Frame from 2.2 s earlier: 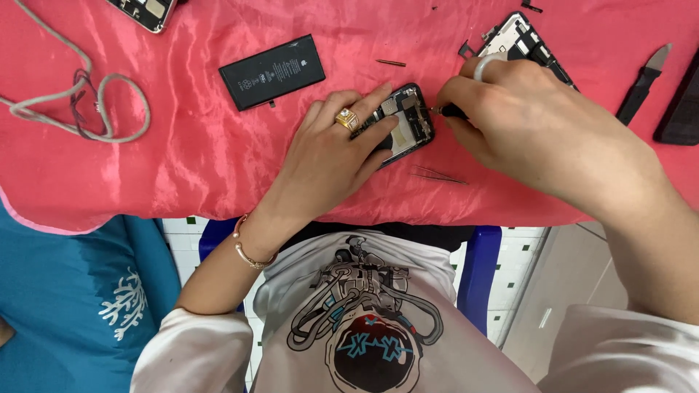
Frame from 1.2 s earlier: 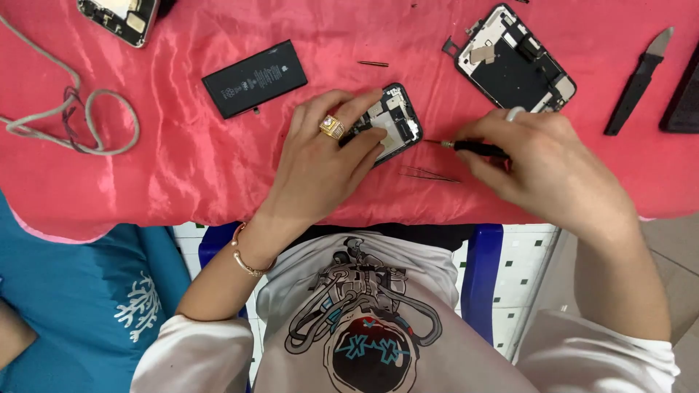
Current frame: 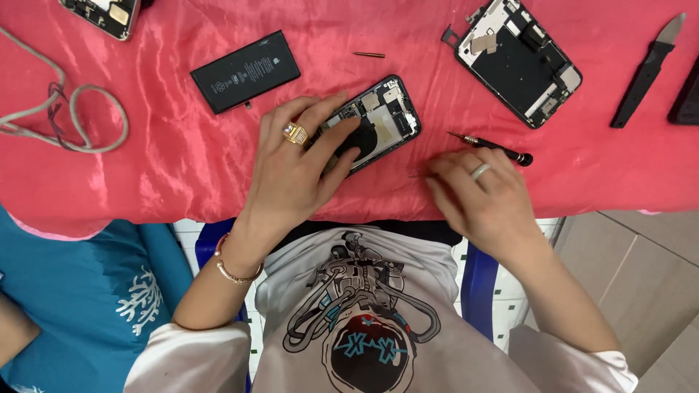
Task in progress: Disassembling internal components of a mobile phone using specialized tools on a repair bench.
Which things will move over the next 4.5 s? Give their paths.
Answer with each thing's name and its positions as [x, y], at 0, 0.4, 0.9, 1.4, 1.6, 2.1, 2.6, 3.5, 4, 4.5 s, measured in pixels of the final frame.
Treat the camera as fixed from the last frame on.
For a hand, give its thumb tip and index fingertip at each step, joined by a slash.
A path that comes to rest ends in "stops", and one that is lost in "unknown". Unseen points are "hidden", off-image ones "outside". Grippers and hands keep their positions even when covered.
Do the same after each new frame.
metal tweezers: [424, 175] [434, 147] [429, 143] [427, 143] [428, 142] [427, 140] [428, 129] [428, 108] [426, 109] [437, 121]
left hand: [356, 144]/[355, 123] [354, 144]/[348, 103] [354, 142]/[346, 101] [354, 142]/[344, 100] [354, 142]/[343, 99] [354, 143]/[345, 99] [354, 142]/[344, 98] [353, 139]/[341, 99] [355, 133]/[350, 101] [400, 118]/[392, 109]
right hand: [430, 175]/[433, 164] [439, 151]/[444, 140] [432, 150]/[437, 140] [431, 149]/[436, 141] [433, 149]/[436, 140] [431, 150]/[436, 138] [431, 151]/[433, 141] [422, 103]/[419, 99] [418, 110]/[419, 101] [428, 125]/[430, 119]

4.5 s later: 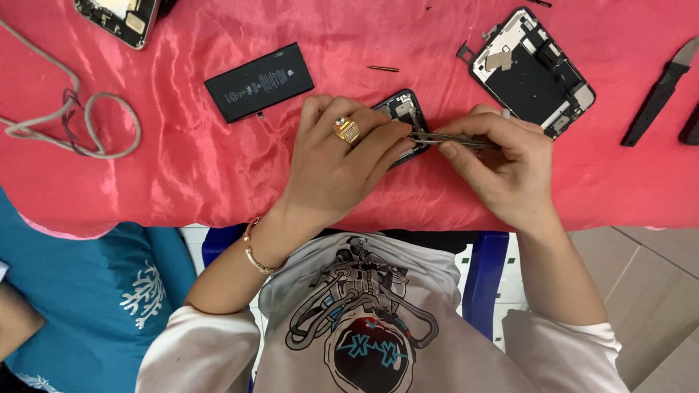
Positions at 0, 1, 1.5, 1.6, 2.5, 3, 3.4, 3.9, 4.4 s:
black precision screwdriver: hidden hidden [483, 147] [483, 147] [483, 147] [483, 147] [483, 147] [516, 158] [473, 158]
metal tweezers: [450, 139] [468, 143] [429, 174] [440, 169] stops
left hand: [414, 137]/[405, 128] [412, 103]/[411, 97] [377, 140]/[375, 112] [377, 144]/[375, 115] [378, 142]/[373, 107] [380, 139]/[372, 100] [380, 135]/[372, 101] [373, 138]/[374, 110] [369, 140]/[373, 108]
right hand: [441, 143]/[443, 136] [462, 144]/[465, 139] [431, 179]/[442, 164] [450, 176]/[461, 158] [471, 169]/[481, 150] [450, 171]/[460, 148] [449, 174]/[455, 163] [501, 160]/[508, 152] [458, 152]/[459, 146]

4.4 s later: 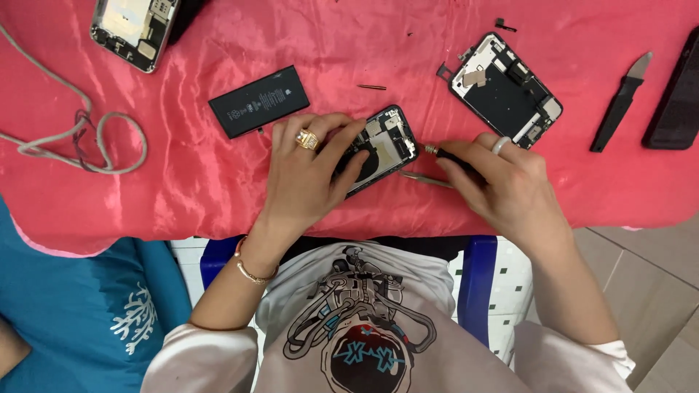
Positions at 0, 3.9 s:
black precision screwdriver: [457, 163] [472, 145]
left hand: [362, 151]/[365, 122] outside
right hand: [444, 159]/[444, 153] [476, 163]/[481, 148]

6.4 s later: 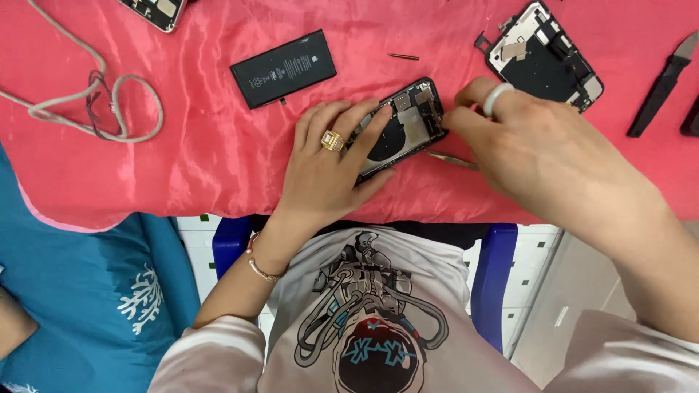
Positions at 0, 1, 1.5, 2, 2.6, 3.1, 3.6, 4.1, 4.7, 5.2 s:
black precision screwdriver: hidden [453, 116] [528, 116] [514, 107] stops
metal tweezers: [453, 160] [453, 160] [453, 160] [441, 157] [469, 147] [474, 153] [457, 145] [448, 138] [450, 138] [434, 124]
left hand: [394, 161]/[388, 111] [397, 163]/[389, 111] [400, 159]/[394, 107] [405, 156]/[395, 101] [403, 149]/[392, 96] [401, 145]/[388, 95] stops
right hand: [503, 136]/[470, 130] [492, 120]/[506, 134] [532, 122]/[537, 109] [458, 156]/[464, 145] [486, 139]/[481, 125] [489, 141]/[490, 134] [470, 134]/[478, 126] [457, 127]/[469, 114] [462, 130]/[472, 119] [443, 113]/[453, 104]

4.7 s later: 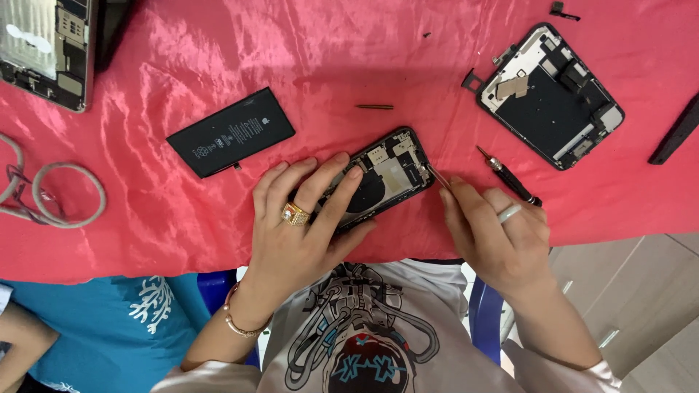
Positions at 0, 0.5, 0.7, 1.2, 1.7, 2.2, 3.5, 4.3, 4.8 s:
metal tweezers: [440, 178] [420, 169] [415, 166] [444, 185] [451, 197] [454, 188] [477, 182] [432, 198] [428, 206]
left hand: [375, 216]/[356, 172] [375, 217]/[356, 173] [374, 218]/[355, 172] [375, 216]/[356, 172] [397, 206]/[389, 171] [409, 192]/[403, 172] [396, 161]/[399, 144] [392, 199]/[374, 156] [386, 193]/[376, 158]
right hand: [449, 190]/[460, 179] [425, 179]/[436, 170] [418, 177]/[431, 167] [439, 187]/[453, 174] [446, 204]/[451, 191] [449, 192]/[448, 184] [471, 184]/[471, 175] [426, 193]/[439, 182] [425, 203]/[441, 186]

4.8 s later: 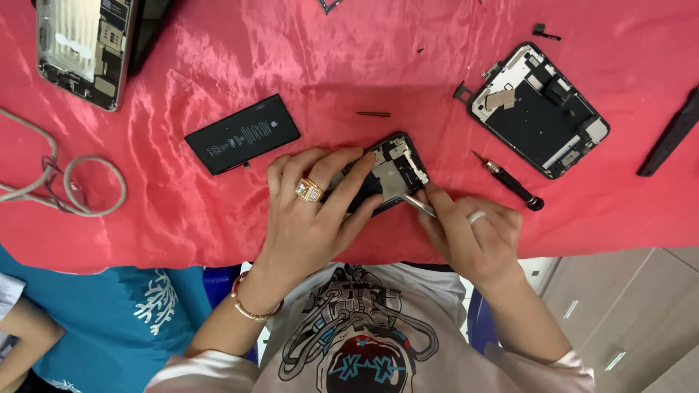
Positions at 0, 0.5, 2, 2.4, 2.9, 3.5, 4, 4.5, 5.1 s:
metal tweezers: [422, 206] [422, 212] [454, 197] [447, 200] [448, 199] [445, 199] [462, 175] [467, 182] [470, 175]
left hand: [381, 191]/[371, 157] [382, 189]/[373, 158] [381, 179]/[374, 155] [381, 175]/[374, 149] [380, 172]/[373, 148] [382, 168]/[374, 146] [379, 168]/[374, 149] [392, 182]/[392, 155] [408, 175]/[402, 143]
right hand: [418, 203]/[434, 187] [428, 201]/[437, 183] [434, 194]/[448, 189] [421, 198]/[431, 194] [424, 196]/[438, 194] [423, 196]/[433, 198] [474, 199]/[493, 181] [500, 172]/[511, 161] [483, 189]/[487, 170]

